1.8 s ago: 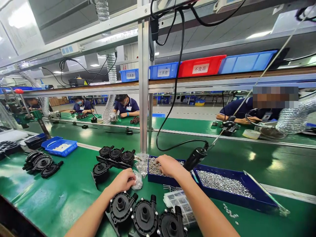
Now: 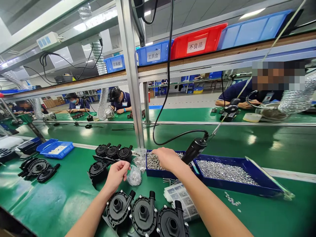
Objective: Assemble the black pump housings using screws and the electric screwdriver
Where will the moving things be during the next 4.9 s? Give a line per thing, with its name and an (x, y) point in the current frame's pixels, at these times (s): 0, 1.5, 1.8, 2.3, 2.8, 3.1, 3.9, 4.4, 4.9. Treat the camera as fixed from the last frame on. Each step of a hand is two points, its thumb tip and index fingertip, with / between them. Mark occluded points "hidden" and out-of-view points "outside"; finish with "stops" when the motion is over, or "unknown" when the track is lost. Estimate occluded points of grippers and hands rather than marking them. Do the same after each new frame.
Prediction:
silver screw: hidden (129, 164) (119, 184) hidden hidden hidden hidden hidden hidden
silver screw: hidden hidden hidden hidden hidden hidden (141, 154) (125, 163) (125, 165)
left hand: (131, 163)/(130, 168) (127, 162)/(126, 167) (105, 152)/(104, 155) (120, 158)/(119, 161) (119, 158)/(120, 158) (122, 160)/(122, 159) (122, 160)/(122, 159) (123, 163)/(125, 161) (123, 165)/(127, 163)
right hand: (165, 161)/(155, 158) (131, 170)/(129, 163) (124, 187)/(120, 190) (112, 230)/(116, 228) (155, 159)/(153, 157) (151, 159)/(154, 156) (145, 156)/(145, 159) (129, 163)/(127, 169) (129, 166)/(129, 173)

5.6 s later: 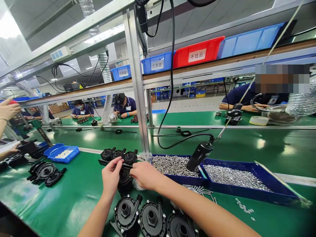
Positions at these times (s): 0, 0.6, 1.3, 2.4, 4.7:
left hand: (123, 161)/(121, 158) (124, 162)/(122, 157) (129, 166)/(127, 162) (128, 167)/(126, 162) unknown
right hand: (135, 177)/(133, 178) (128, 180)/(130, 181) (155, 162)/(157, 161) (136, 167)/(132, 160) (120, 165)/(119, 163)

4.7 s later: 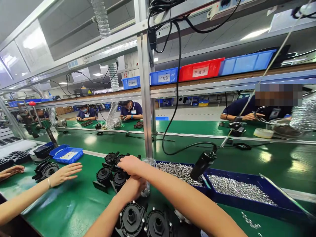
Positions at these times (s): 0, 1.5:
right hand: (124, 169)/(123, 167) (144, 178)/(142, 176)

